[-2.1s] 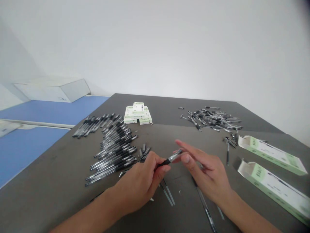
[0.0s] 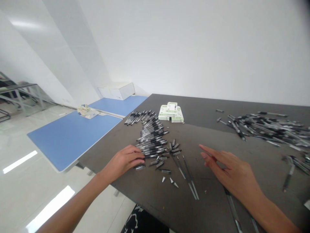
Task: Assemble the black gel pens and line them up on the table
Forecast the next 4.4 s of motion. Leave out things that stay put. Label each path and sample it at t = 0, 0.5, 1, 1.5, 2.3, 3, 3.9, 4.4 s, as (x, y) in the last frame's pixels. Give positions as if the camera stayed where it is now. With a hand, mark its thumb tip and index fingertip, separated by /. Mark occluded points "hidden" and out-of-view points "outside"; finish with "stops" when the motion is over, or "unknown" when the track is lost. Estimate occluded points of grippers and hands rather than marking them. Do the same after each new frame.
thin black ink refill: (188, 172) (188, 172) (188, 172) (188, 172) (188, 172) (190, 178) (191, 183) (190, 159)
left hand: (143, 162)/(145, 159) (139, 160)/(141, 160) (141, 161)/(142, 161) (140, 162)/(140, 161) (137, 158)/(137, 157) (135, 156)/(136, 157) (135, 157)/(136, 158) (150, 159)/(148, 167)
right hand: (205, 157)/(199, 147) (203, 158)/(197, 150) (186, 163)/(182, 160) (179, 158)/(178, 157) (179, 165)/(183, 166) (182, 170)/(185, 173) (184, 174)/(184, 175) (195, 175)/(197, 182)

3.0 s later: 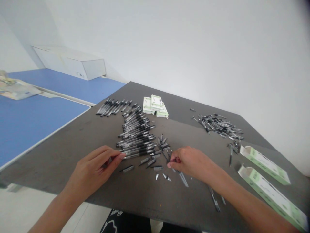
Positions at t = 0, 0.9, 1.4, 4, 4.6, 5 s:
thin black ink refill: (180, 171) (182, 175) (185, 154) (152, 120) (181, 136) (195, 144)
clear pen barrel with black grip: hidden hidden hidden (191, 122) (181, 150) (188, 159)
left hand: (123, 157)/(121, 158) (124, 159)/(123, 160) (146, 158)/(143, 169) (151, 122)/(151, 121) (175, 141)/(169, 152) (192, 149)/(179, 161)
right hand: (170, 164)/(172, 166) (173, 168)/(171, 169) (187, 168)/(188, 173) (195, 130)/(194, 132) (188, 157)/(188, 137) (189, 147)/(180, 146)

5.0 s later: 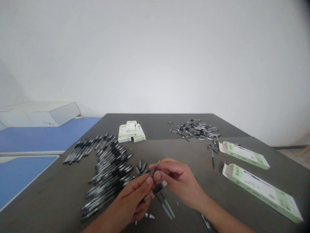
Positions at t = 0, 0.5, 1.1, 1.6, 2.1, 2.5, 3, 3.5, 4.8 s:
thin black ink refill: (155, 172) (180, 157) (189, 163) (162, 170) hidden hidden hidden hidden hidden
clear pen barrel with black grip: (157, 189) (158, 183) (158, 191) (155, 179) (141, 164) (135, 156) (135, 156) (139, 162) (136, 152)
left hand: (155, 178)/(152, 193) (155, 182)/(158, 207) (155, 188)/(149, 217) (150, 181)/(146, 204) (141, 166)/(136, 189) (136, 158)/(133, 179) (136, 158)/(133, 179) (140, 163)/(134, 186) (134, 155)/(134, 172)
right hand: (154, 176)/(150, 175) (188, 143)/(183, 151) (198, 148)/(194, 153) (182, 161)/(176, 149) (199, 158)/(202, 159) (199, 173)/(199, 173) (204, 192)/(207, 194) (199, 198)/(206, 200) (158, 223)/(160, 222)

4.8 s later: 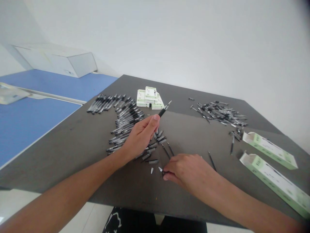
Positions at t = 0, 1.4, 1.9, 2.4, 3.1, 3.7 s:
clear pen barrel with black grip: (161, 113) (181, 155) stops
silver cone pen tip: (164, 173) (198, 149) hidden hidden (204, 148) (199, 148)
left hand: (159, 115)/(155, 132) (178, 154)/(166, 167) (176, 155)/(166, 165) stops
right hand: (167, 176)/(168, 176) (195, 150)/(193, 149) (201, 151)/(194, 143) (198, 151)/(199, 148) (196, 153)/(199, 142) (191, 155)/(197, 144)

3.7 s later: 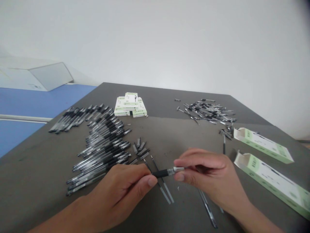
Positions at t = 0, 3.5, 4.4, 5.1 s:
clear pen barrel with black grip: (160, 174) hidden (157, 174) (154, 171)
silver cone pen tip: (178, 170) (165, 163) (164, 162) (161, 161)
right hand: (171, 179)/(174, 165) (163, 167)/(154, 161) (162, 165)/(152, 161) (162, 164)/(156, 161)

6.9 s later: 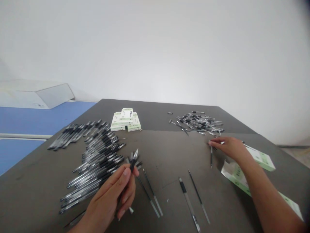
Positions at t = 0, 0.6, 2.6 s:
left hand: (132, 166)/(136, 177) (133, 170)/(135, 189) unknown
right hand: (210, 141)/(211, 143) (209, 141)/(210, 143) (159, 191)/(155, 160)

